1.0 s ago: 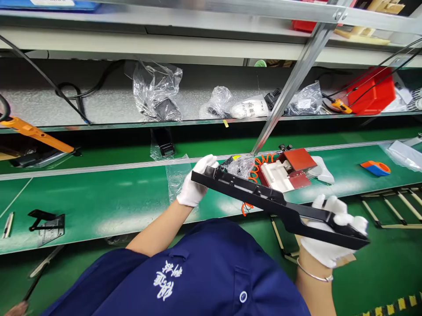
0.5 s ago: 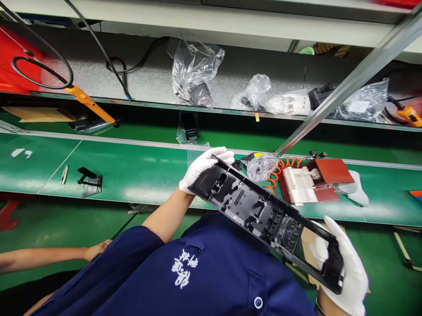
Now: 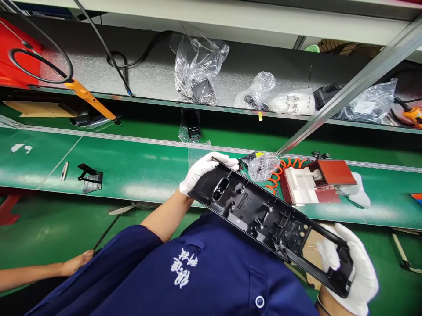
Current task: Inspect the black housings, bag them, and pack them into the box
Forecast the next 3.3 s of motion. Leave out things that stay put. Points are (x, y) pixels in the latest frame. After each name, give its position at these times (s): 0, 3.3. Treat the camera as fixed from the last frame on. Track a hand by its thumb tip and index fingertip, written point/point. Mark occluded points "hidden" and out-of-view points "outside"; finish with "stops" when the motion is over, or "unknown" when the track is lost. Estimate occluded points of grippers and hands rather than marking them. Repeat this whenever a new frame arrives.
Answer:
left hand: (220, 163)/(222, 160) (203, 189)/(202, 189)

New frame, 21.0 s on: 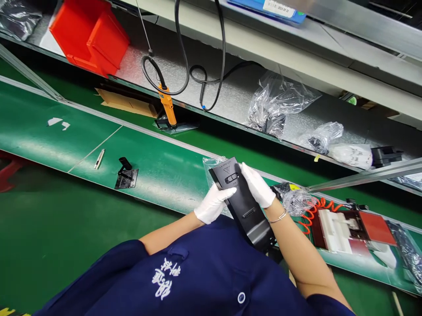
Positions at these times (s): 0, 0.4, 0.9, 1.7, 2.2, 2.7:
long black plastic housing: (249, 212) (248, 215) (245, 211) (344, 279) (344, 278) (343, 259)
left hand: (238, 188)/(236, 179) (241, 192)/(236, 178) (230, 184)/(229, 174) (275, 221)/(269, 218) (317, 245)/(300, 237) (322, 246)/(302, 238)
right hand: (237, 165)/(228, 167) (230, 173)/(230, 173) (274, 219)/(266, 204) outside/(352, 313) outside/(355, 308) (360, 293)/(355, 286)

